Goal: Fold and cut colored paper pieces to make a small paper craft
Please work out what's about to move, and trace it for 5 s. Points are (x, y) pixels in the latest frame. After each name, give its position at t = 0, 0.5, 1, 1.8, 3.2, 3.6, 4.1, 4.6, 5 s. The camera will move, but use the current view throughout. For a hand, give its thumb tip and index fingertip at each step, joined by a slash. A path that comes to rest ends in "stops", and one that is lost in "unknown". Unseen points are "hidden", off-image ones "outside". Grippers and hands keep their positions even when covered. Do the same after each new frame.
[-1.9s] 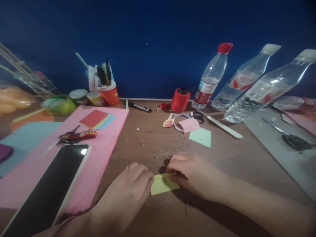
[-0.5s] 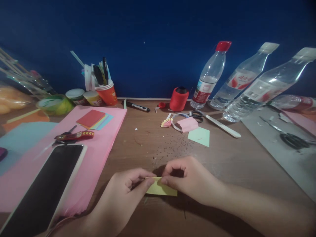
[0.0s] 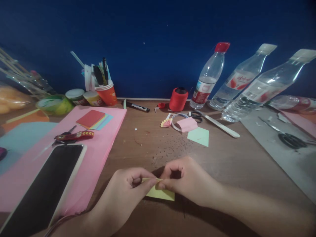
yellow paper sheet: (159, 190) (156, 186) (155, 183) (156, 181) (159, 187) (160, 186) (163, 195) (166, 187) (159, 177)
white-handled knife: (218, 124) (218, 124) (218, 124) (218, 124) (218, 124) (218, 124) (217, 123) (207, 130) (193, 166)
left hand: (153, 181)/(154, 187) (151, 175)/(152, 186) (149, 172)/(150, 184) (149, 171)/(150, 181) (153, 176)/(151, 173) (151, 178)/(148, 172) (155, 186)/(158, 182) (162, 218)/(170, 186) (160, 209)/(162, 174)
right hand: (160, 183)/(164, 188) (162, 178)/(166, 187) (172, 165)/(176, 171) (179, 160)/(178, 164) (164, 177)/(157, 166) (173, 159)/(167, 151) (219, 127)/(216, 125) (217, 137)/(209, 130) (208, 166)/(196, 162)

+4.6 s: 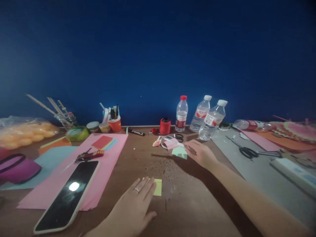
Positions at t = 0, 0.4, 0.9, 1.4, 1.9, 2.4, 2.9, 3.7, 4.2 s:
yellow paper sheet: (156, 188) (151, 181) (152, 181) (152, 182) (153, 181) (155, 181) stops
white-handled knife: (182, 145) (174, 171) (172, 172) (171, 171) (170, 173) (170, 172) stops
left hand: (152, 212)/(158, 186) (151, 204)/(153, 178) (150, 204)/(153, 179) (149, 205)/(154, 180) (150, 200)/(154, 173) (152, 199)/(157, 175) stops
right hand: (189, 150)/(184, 146) (185, 172)/(177, 169) (182, 172)/(177, 171) (182, 172)/(176, 170) (180, 175)/(175, 173) (180, 172)/(175, 174) (181, 172)/(176, 173) stops

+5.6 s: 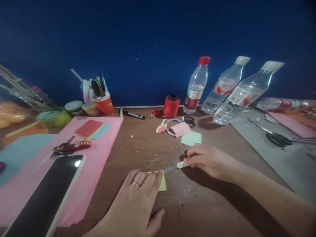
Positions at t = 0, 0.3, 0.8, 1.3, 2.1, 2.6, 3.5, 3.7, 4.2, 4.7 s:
white-handled knife: (181, 165) (180, 165) (183, 169) (182, 168) (180, 168) (180, 168) (176, 168) (176, 169) (174, 169) (180, 170)
left hand: (157, 205)/(164, 174) (157, 206)/(165, 175) (157, 208)/(169, 179) (156, 207)/(166, 177) (156, 207)/(166, 178) (155, 208)/(161, 176) (155, 207)/(164, 178) (156, 209)/(164, 178) (155, 208)/(164, 178) (160, 212)/(162, 177)
right hand: (193, 163)/(191, 167) (192, 164)/(190, 167) (196, 166)/(190, 168) (195, 167)/(190, 168) (193, 166)/(187, 168) (193, 166)/(187, 167) (189, 167)/(183, 169) (189, 167)/(183, 169) (186, 167)/(181, 170) (193, 168)/(188, 171)

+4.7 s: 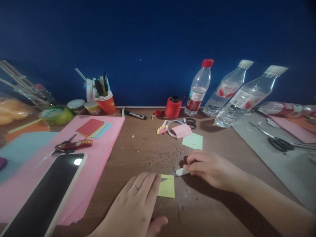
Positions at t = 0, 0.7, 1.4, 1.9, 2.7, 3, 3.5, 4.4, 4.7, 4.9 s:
yellow paper sheet: (165, 187) (166, 188) (166, 187) (171, 188) (170, 189) (169, 189) (169, 189) stops
white-handled knife: (181, 172) (181, 172) (176, 172) (183, 173) (181, 173) (179, 172) (175, 173) stops
left hand: (159, 213)/(163, 178) (159, 212)/(163, 179) (160, 210)/(164, 178) (160, 210)/(167, 181) (161, 212)/(166, 180) (162, 213)/(166, 180) (163, 213)/(166, 180) (166, 221)/(173, 182) (161, 211)/(168, 187) (160, 206)/(166, 187)
right hand: (193, 170)/(188, 173) (195, 171)/(189, 173) (188, 169)/(184, 173) (195, 171)/(190, 173) (194, 170)/(191, 175) (192, 170)/(187, 174) (188, 170)/(184, 174) (187, 171)/(182, 174) stops

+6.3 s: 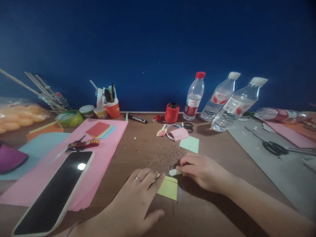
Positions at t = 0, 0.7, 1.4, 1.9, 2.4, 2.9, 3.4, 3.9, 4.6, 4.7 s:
yellow paper sheet: (167, 188) (167, 186) (166, 187) (166, 187) (166, 186) (163, 180) (160, 184) (160, 184) (160, 182) (162, 182)
white-handled knife: (174, 172) (176, 173) (173, 172) (171, 171) (170, 163) (173, 152) (173, 149) (173, 149) (177, 151) (177, 151)
left hand: (159, 211)/(168, 177) (159, 216)/(169, 181) (157, 215)/(168, 180) (158, 217)/(167, 180) (158, 216)/(167, 179) (161, 211)/(163, 173) (148, 176)/(149, 178) (136, 166)/(138, 168) (135, 165)/(139, 163) (136, 164)/(140, 164)
right hand: (186, 171)/(179, 172) (186, 169)/(181, 172) (182, 168)/(178, 171) (180, 168)/(176, 171) (180, 164)/(173, 162) (180, 156)/(177, 154) (178, 155)/(177, 154) (178, 157)/(176, 155) (166, 170)/(163, 171) (165, 169)/(163, 170)

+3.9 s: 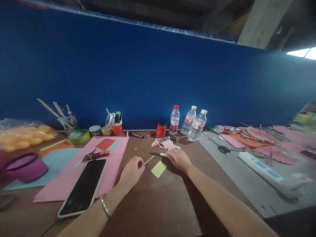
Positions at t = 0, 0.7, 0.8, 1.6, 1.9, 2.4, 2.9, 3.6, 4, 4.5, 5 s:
yellow paper sheet: (159, 169) (158, 171) (159, 171) (161, 163) (160, 163) (162, 164) (165, 161) (166, 160) (165, 160) (164, 162) (166, 159)
narrow yellow paper strip: (149, 160) (145, 163) (146, 163) hidden hidden (139, 170) stops
left hand: (141, 165)/(142, 167) (141, 164)/(143, 163) (142, 163)/(144, 164) (160, 156)/(161, 164) (161, 160)/(162, 165) (161, 161)/(162, 164) (162, 160)/(162, 163) (164, 159)/(165, 162) (161, 159)/(161, 163) (162, 160)/(162, 164) (160, 158)/(161, 157)
right hand: (168, 157)/(167, 156) (161, 166)/(159, 167) (161, 165)/(159, 167) (166, 162)/(165, 166) (165, 162)/(163, 166) (165, 162)/(164, 162) (167, 160)/(166, 163) (167, 159)/(166, 162) (169, 158)/(170, 161) (168, 160)/(167, 162) (170, 159)/(169, 161)

